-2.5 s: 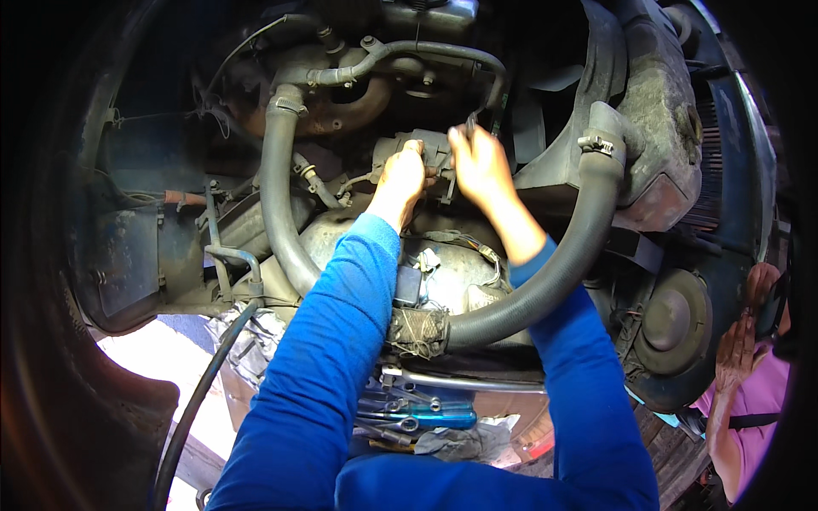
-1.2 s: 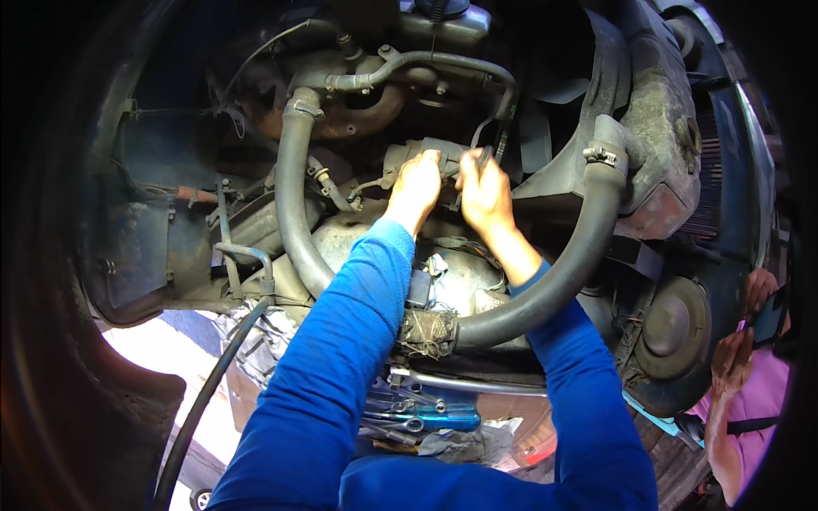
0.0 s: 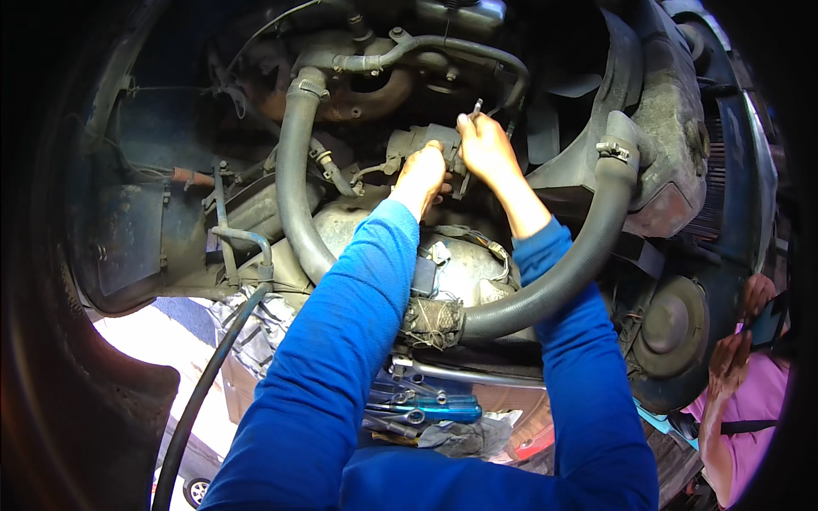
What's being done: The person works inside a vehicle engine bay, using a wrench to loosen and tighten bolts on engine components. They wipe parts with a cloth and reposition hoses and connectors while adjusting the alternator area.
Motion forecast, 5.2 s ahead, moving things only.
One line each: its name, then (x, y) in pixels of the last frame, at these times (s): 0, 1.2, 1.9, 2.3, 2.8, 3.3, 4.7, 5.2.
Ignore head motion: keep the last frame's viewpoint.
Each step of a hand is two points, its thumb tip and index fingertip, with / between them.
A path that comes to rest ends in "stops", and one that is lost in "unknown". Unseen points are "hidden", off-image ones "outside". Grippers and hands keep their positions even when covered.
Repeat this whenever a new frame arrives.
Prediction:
steel combination wrench: (464, 132) (475, 152) (454, 198) (457, 202) (463, 195) (463, 180) (464, 132) (471, 131)
right hand: (459, 116)/(462, 128) (468, 137)/(469, 142) (449, 181)/(451, 176) (452, 192)/(453, 185) (455, 185)/(455, 181) (451, 179)/(455, 174) (462, 111)/(461, 129) (468, 111)/(467, 126)

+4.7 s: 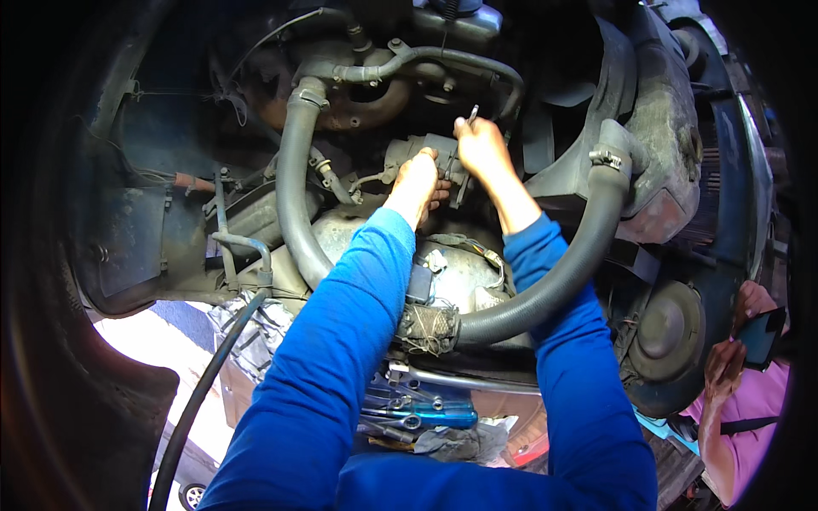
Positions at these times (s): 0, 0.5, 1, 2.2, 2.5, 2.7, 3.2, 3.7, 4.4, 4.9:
steel combination wrench: (460, 142) (467, 141) (464, 146) (470, 192) (476, 148) (474, 176) (467, 172) (469, 169) (478, 160) (461, 205)
right hand: (458, 121)/(457, 138) (465, 120)/(464, 136) (461, 134)/(459, 141) (457, 186)/(459, 180) (467, 129)/(466, 144) (461, 167)/(459, 169) (456, 163)/(457, 165) (457, 161)/(456, 160) (471, 143)/(468, 150) (448, 188)/(451, 179)

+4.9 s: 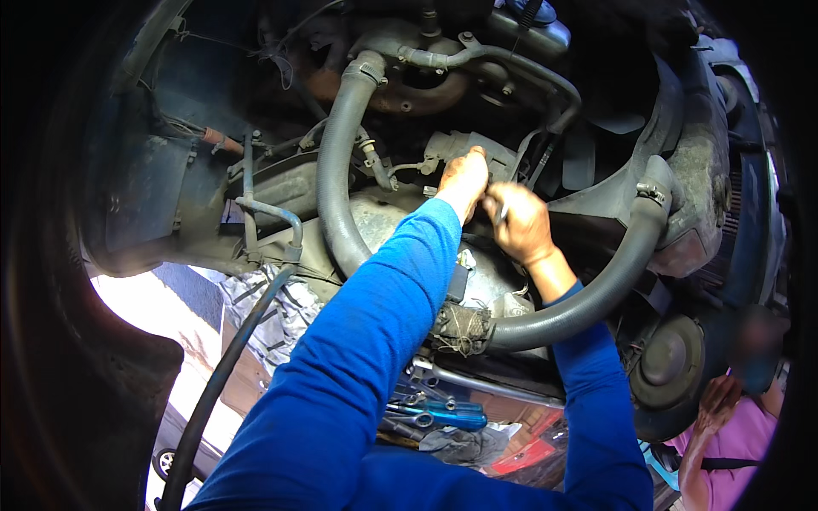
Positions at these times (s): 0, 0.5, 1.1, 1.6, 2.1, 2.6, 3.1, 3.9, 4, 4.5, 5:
steel combination wrench: (498, 208) (478, 220) (516, 162) (496, 185) (489, 197) (492, 199) (489, 201) (495, 168) (482, 211) (508, 184) (480, 210)
right hand: (488, 189)/(493, 182) (480, 203)/(486, 194) (509, 150)/(508, 157) (495, 170)/(497, 168) (490, 182)/(492, 176) (486, 185)/(492, 182) (487, 187)/(492, 180) (486, 164)/(488, 162) (475, 207)/(480, 197) (507, 166)/(499, 168) (483, 201)/(483, 193)

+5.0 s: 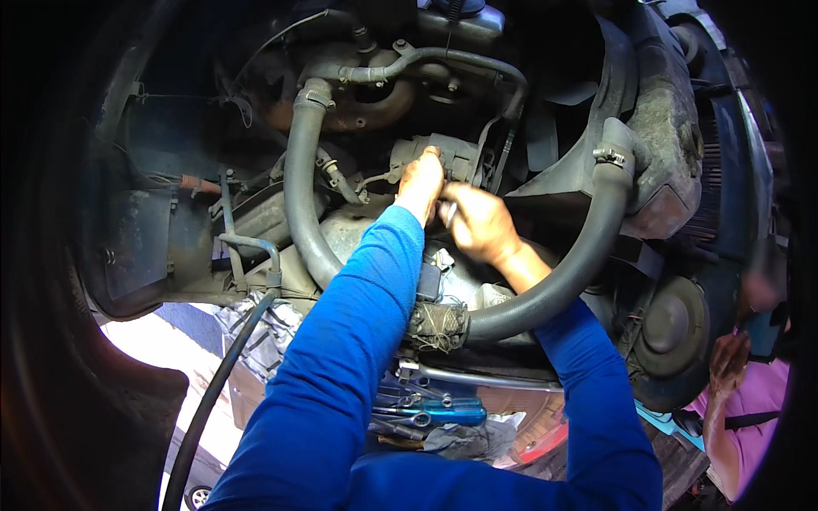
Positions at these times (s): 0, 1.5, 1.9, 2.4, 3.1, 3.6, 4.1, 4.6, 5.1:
steel combination wrench: (450, 208) (459, 197) (456, 148) (461, 145) (506, 221) stops
left hand: (432, 148)/(444, 171) (431, 145)/(444, 172) (426, 142)/(441, 167) (429, 145)/(440, 168) (450, 163)/(442, 175) (448, 164)/(443, 180) (452, 163)/(444, 184) (457, 165)/(443, 173) (442, 181)/(444, 169)
right hand: (451, 199)/(450, 192) (450, 195)/(452, 185) (452, 141)/(454, 144) (461, 131)/(460, 141) (511, 209)/(505, 214) stops

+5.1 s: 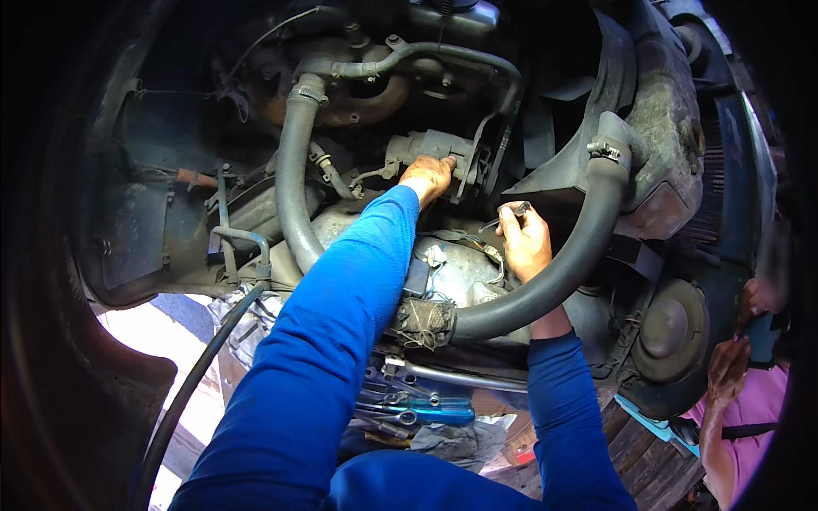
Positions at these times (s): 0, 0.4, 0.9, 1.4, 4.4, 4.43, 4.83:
steel combination wrench: (501, 220) (500, 220) (499, 220) (500, 219) (348, 432) (349, 425) (345, 424)
left hand: (439, 177)/(441, 166) (450, 157)/(439, 177) (448, 158)/(443, 181) (444, 166)/(442, 182) (301, 424)/(294, 413) (297, 423)/(291, 412) (315, 408)/(308, 395)
right hand: (503, 207)/(499, 214) (503, 209)/(499, 214) (503, 209)/(498, 215) (502, 209)/(498, 215) (400, 416)/(399, 398) (396, 410)/(396, 392) (497, 412)/(502, 395)

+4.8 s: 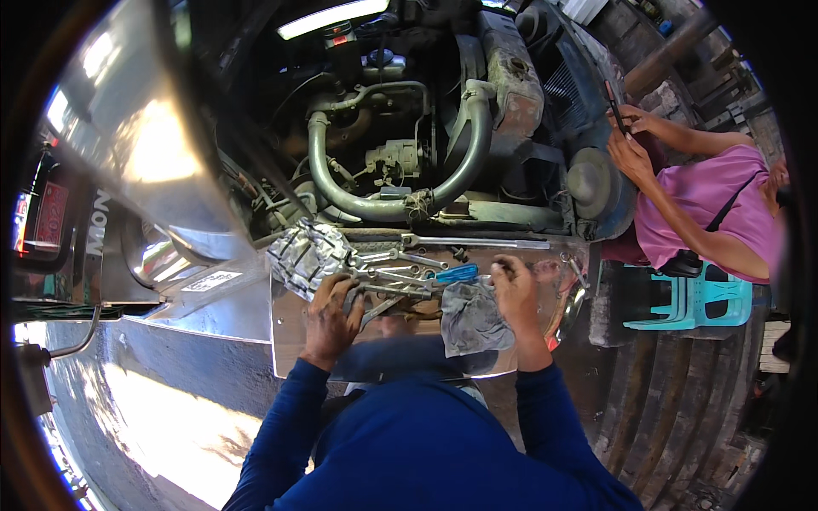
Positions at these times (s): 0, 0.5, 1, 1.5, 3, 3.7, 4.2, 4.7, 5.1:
left hand: (360, 300)/(353, 282) (370, 185)/(362, 175) (380, 171)/(361, 162) (371, 175)/(364, 169) (402, 136)/(397, 144) (401, 133)/(396, 138) (407, 136)/(397, 139) (427, 172)/(414, 179) (425, 161)/(422, 178)
right hand: (493, 266)/(492, 260) (454, 194)/(455, 193) (417, 162)/(424, 157) (420, 164)/(423, 154) (418, 159)/(422, 152) (416, 152)/(420, 146) (420, 155)/(425, 148) stops

